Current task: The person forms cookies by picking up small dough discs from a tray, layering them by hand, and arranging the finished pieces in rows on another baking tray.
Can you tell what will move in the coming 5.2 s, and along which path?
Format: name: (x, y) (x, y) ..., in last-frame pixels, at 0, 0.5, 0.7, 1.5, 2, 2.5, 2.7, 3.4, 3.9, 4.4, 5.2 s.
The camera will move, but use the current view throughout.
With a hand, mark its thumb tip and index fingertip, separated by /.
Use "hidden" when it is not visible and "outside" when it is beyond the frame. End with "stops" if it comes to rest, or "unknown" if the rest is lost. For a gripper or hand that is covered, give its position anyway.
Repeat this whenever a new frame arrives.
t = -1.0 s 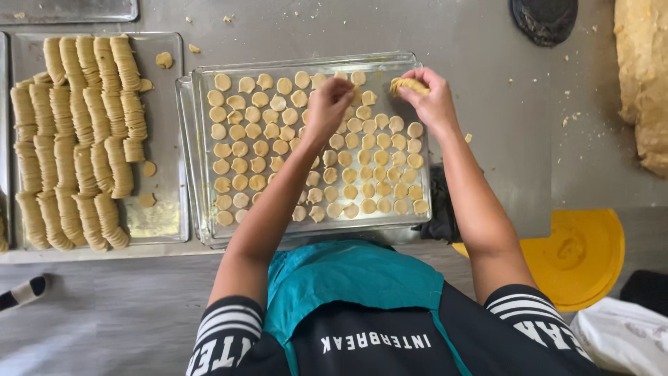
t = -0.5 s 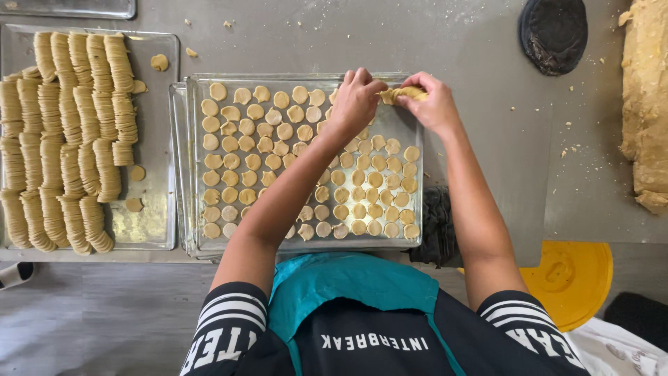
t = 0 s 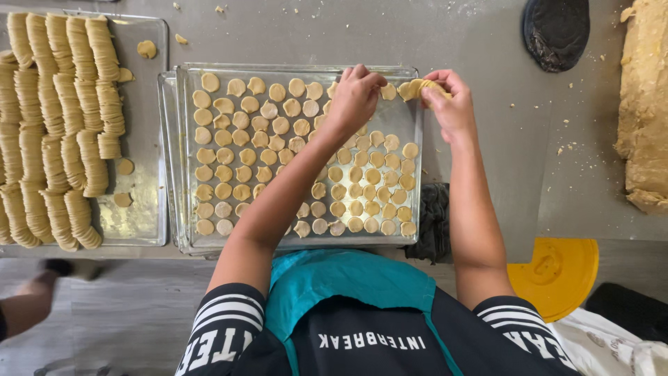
stack of dough discs: (420, 90) (402, 105) (401, 108) (435, 115) (409, 127) (422, 117) (419, 116) (423, 117) (421, 123) (423, 124) (434, 109)
left hand: (376, 88)/(384, 82) (379, 110)/(385, 99) (380, 113)/(379, 105) (392, 115)/(395, 102) (389, 113)/(399, 101) (392, 111)/(396, 106) (394, 112)/(395, 109) (374, 120)/(382, 106) (373, 115)/(372, 101) (381, 117)/(377, 107) (369, 104)/(381, 90)
right hand: (422, 88)/(423, 80) (394, 108)/(398, 95) (397, 110)/(402, 99) (424, 112)/(430, 105) (401, 129)/(405, 116) (410, 116)/(414, 104) (408, 113)/(412, 108) (417, 117)/(417, 107) (408, 125)/(411, 116) (406, 127)/(412, 119) (416, 105)/(416, 100)

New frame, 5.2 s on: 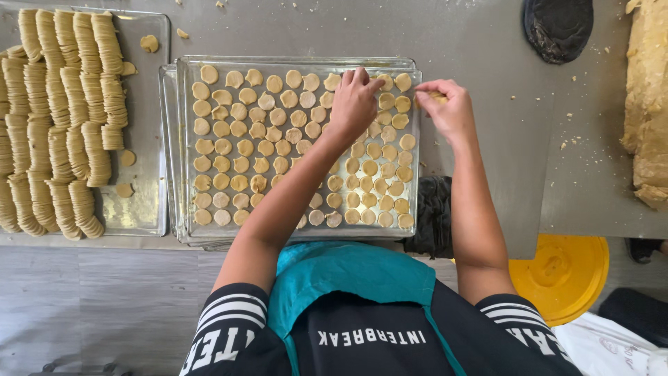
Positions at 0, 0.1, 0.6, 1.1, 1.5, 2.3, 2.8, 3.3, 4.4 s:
stack of dough discs: (436, 99) (431, 102) (360, 144) (313, 181) (373, 218) (361, 273) (339, 308) (390, 287) (286, 227)
metal baking tray with rows of dough discs: (300, 149) (300, 149) (300, 149) (255, 166) (229, 154) (240, 176) (273, 185) (439, 169) (435, 245)
left hand: (371, 96)/(383, 81) (373, 96)/(386, 83) (339, 144)/(341, 138) (144, 210)/(143, 196) (122, 199)/(130, 184) (126, 180)/(139, 188) (138, 107)/(156, 123) (384, 21)/(373, 35) (265, 222)/(269, 210)
right hand: (419, 96)/(418, 91) (434, 86)/(427, 84) (360, 132)/(355, 127) (313, 179)/(309, 166) (362, 212)/(368, 211) (352, 263)/(351, 258) (327, 305)/(329, 296) (390, 275)/(392, 274) (284, 226)/(271, 212)

